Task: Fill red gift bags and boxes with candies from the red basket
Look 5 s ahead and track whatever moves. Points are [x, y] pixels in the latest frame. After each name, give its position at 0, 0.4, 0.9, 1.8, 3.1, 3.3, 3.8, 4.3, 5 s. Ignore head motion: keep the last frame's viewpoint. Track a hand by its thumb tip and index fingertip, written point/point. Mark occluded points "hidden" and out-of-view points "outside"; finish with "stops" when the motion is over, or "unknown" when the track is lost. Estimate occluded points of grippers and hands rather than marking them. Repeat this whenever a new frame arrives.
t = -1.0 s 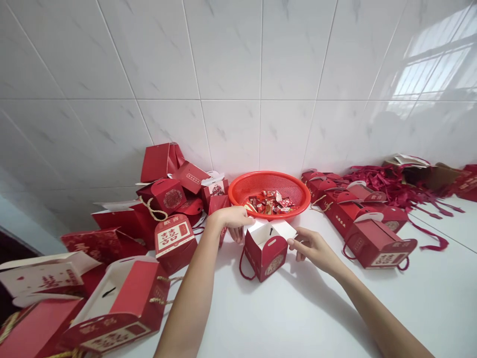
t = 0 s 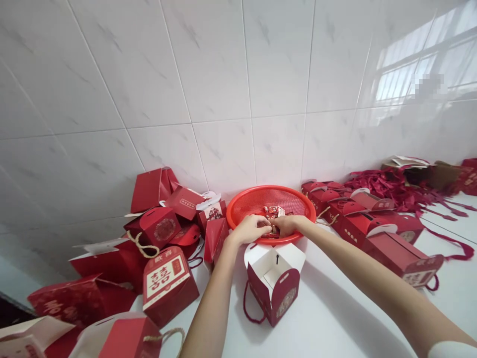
left hand: [271, 229]/[273, 230] [266, 224]/[270, 225] [272, 221]/[272, 218] [265, 206]/[262, 211] [267, 209]/[264, 210] [270, 211]/[266, 212] [267, 210]/[262, 217] [268, 212]/[266, 220] [261, 205]/[257, 215]
right hand: [279, 239]/[268, 231] [278, 230]/[271, 232] [276, 212]/[272, 212] [273, 234]/[269, 233] [270, 206]/[271, 214] [273, 204]/[272, 207] [271, 214]/[267, 206] [264, 221]/[264, 206] [275, 236]/[279, 238]

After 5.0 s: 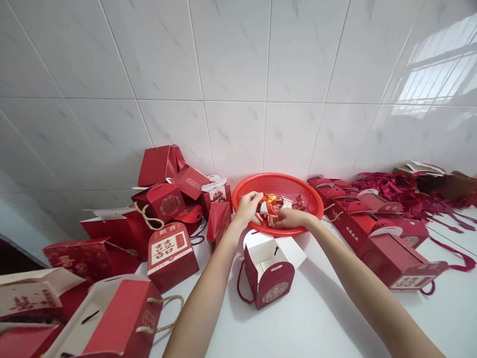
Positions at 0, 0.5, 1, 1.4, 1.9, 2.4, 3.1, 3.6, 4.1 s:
right hand: [276, 224]/[280, 226] [283, 215]/[279, 214] [291, 229]/[281, 221] [280, 214]/[274, 213] [282, 200]/[278, 197] [285, 197]/[283, 196] [292, 225]/[286, 219] [289, 212]/[284, 207] [294, 227]/[290, 225]

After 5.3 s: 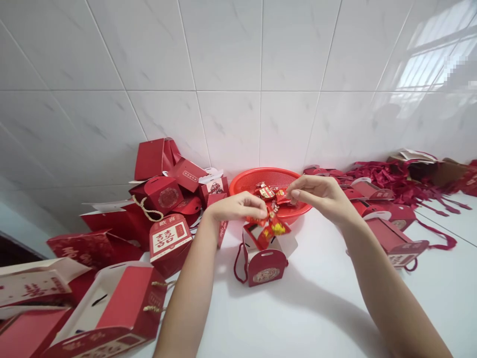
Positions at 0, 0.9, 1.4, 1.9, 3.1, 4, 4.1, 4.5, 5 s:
small red gift box with cord handles: [265, 259] [264, 264] [263, 263] [266, 263] [280, 257] [334, 250] [348, 249] [386, 247] [379, 244]
bunch of red and gold wrapped candies: [269, 225] [265, 248] hidden hidden hidden hidden hidden hidden hidden
left hand: [269, 218]/[265, 224] [256, 244]/[256, 228] [255, 237]/[259, 222] [260, 255]/[261, 248] [273, 241]/[265, 237] [282, 226]/[295, 208] [281, 229]/[294, 213] [277, 225]/[287, 211] [223, 198]/[222, 188]
right hand: [290, 193]/[287, 194] [286, 245]/[282, 236] [266, 269]/[262, 253] [273, 255]/[276, 237] [276, 254]/[281, 253] [340, 207]/[352, 225] unknown

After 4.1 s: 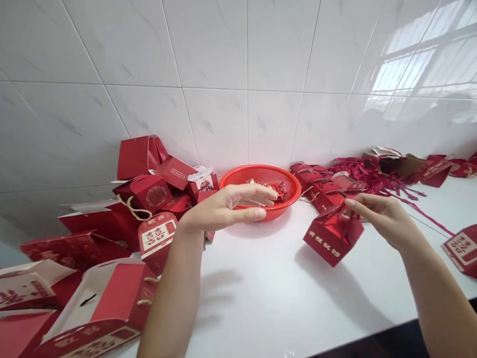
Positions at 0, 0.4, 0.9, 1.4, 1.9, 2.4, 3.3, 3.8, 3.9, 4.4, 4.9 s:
small red gift box with cord handles: [326, 231] [358, 229] [353, 227] [359, 225] stops
red floral gift bag with gold characters: [206, 198] [206, 198] [206, 198] [208, 212] [233, 245] [235, 233] [238, 243] stops
left hand: [268, 214]/[280, 200] [264, 210]/[273, 200] [214, 192]/[213, 183] [199, 223]/[207, 199] [217, 220]/[230, 210] [233, 213]/[235, 214] [234, 220]/[231, 226] [245, 220]/[240, 226] [245, 220]/[243, 224] [244, 216]/[249, 212] [247, 212]/[249, 209]

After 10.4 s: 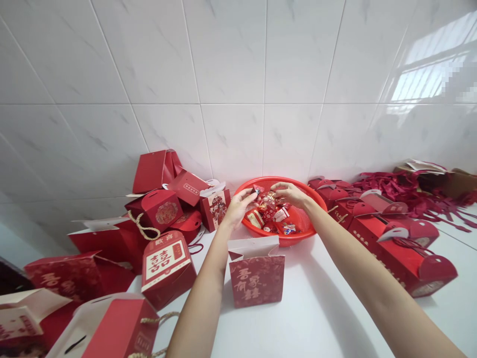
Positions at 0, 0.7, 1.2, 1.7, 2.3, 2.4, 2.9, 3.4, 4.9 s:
right hand: [273, 195]/[272, 191] [281, 222]/[276, 214] [267, 204]/[278, 205] [268, 185]/[268, 199] [273, 233]/[267, 229] [272, 227]/[269, 226] [266, 207]/[269, 207] [267, 205]/[269, 201] [278, 191]/[281, 186]

